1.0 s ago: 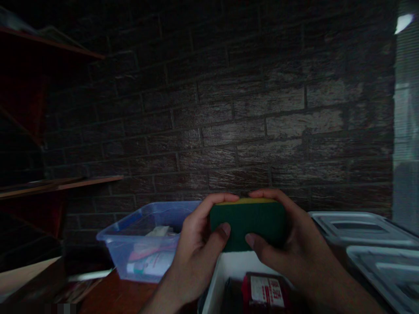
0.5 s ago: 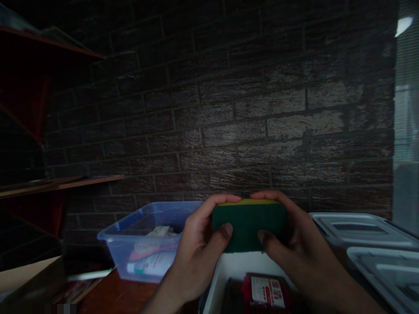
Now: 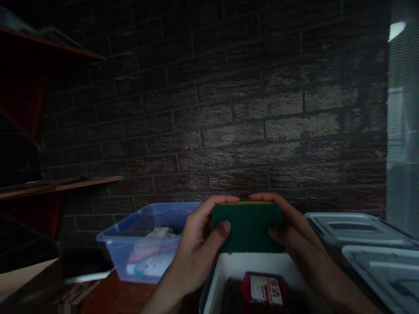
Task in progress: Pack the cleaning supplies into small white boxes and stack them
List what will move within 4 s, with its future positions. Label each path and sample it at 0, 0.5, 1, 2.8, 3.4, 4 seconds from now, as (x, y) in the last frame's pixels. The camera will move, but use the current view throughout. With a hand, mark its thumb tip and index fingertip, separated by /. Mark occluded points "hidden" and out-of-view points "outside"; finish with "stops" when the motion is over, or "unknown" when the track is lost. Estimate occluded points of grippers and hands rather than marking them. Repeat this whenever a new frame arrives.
green and yellow sponge: (247, 227) (260, 241) (269, 288) outside outside outside
left hand: (231, 219)/(235, 203) (248, 236)/(251, 215) (262, 276)/(264, 266) unknown
right hand: (269, 228)/(256, 202) (279, 250)/(269, 221) (283, 283)/(276, 264) outside outside (284, 272)/(281, 266)

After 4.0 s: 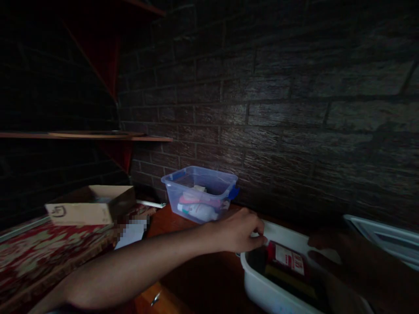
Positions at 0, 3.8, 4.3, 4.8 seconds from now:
white box lid with gray handle: (390, 240) hidden hidden outside
left hand: (265, 242)/(263, 241) (307, 216)/(310, 211) (396, 277)/(393, 248) (364, 240)/(344, 236)

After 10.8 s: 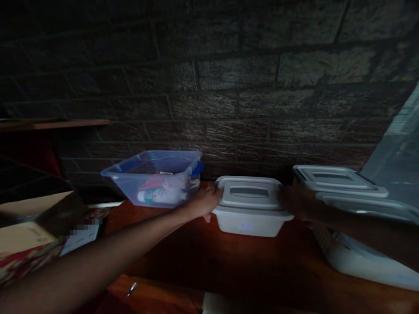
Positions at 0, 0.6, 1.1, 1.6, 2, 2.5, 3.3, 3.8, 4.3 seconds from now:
small white plastic box: (249, 218) (246, 224) (247, 227) (246, 224) (248, 225) (247, 226) (246, 226) (246, 227) (248, 229)
left hand: (223, 189)/(220, 201) (218, 189)/(214, 204) (216, 192)/(217, 205) (214, 190)/(217, 182) (216, 192)/(219, 190) (214, 194)/(219, 193) (214, 194)/(217, 195) (215, 192)/(214, 180) (213, 194)/(217, 179)
right hand: (274, 196)/(276, 198) (284, 191)/(285, 214) (279, 193)/(283, 211) (289, 198)/(283, 189) (284, 198)/(282, 187) (285, 198)/(280, 187) (285, 197)/(280, 186) (286, 197)/(282, 185) (288, 201)/(284, 185)

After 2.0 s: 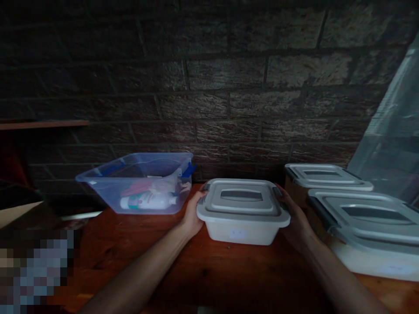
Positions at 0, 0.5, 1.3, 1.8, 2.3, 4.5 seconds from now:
small white plastic box: (242, 226) (241, 228) (242, 227) (242, 228) (242, 230) (300, 173)
white box lid with gray handle: (241, 197) (241, 198) (241, 197) (240, 198) (241, 200) (274, 123)
left hand: (207, 193)/(211, 191) (206, 195)/(211, 194) (206, 195)/(208, 197) (206, 193)/(205, 180) (204, 195)/(209, 180) (222, 111)/(234, 114)

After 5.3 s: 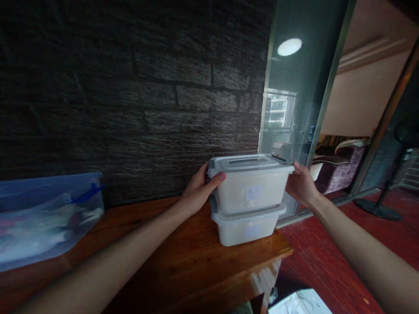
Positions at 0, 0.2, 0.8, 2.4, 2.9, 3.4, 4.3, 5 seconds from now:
white box lid with gray handle: (249, 162) (248, 164) (249, 166) (253, 170) stops
small white plastic box: hidden hidden hidden hidden (159, 216) (142, 230) (140, 238) (141, 236)
white box lid with gray handle: hidden hidden hidden hidden (169, 193) (162, 203) (161, 209) (164, 207)

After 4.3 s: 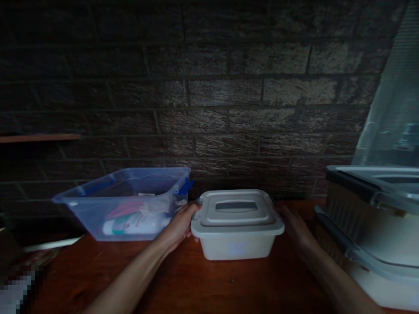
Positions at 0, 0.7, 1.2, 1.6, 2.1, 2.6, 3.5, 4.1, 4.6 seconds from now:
small white plastic box: (237, 241) (238, 238) (243, 235) (243, 235) (243, 235) (243, 235) (243, 235) (237, 227) (236, 249)
white box lid with gray handle: (236, 208) (237, 207) (230, 194) (209, 182) (333, 102) (378, 165) (398, 177) (398, 177) hidden
left hand: (204, 207)/(204, 214) (197, 204)/(203, 199) (194, 187)/(197, 192) (166, 173)/(170, 170) (315, 96)/(307, 92) (378, 165)/(394, 157) (249, 184)/(253, 183) (208, 205)/(216, 194) (199, 217)/(210, 211)
right hand: (277, 206)/(272, 215) (276, 207)/(268, 198) (281, 193)/(272, 188) (289, 189)/(282, 163) unknown

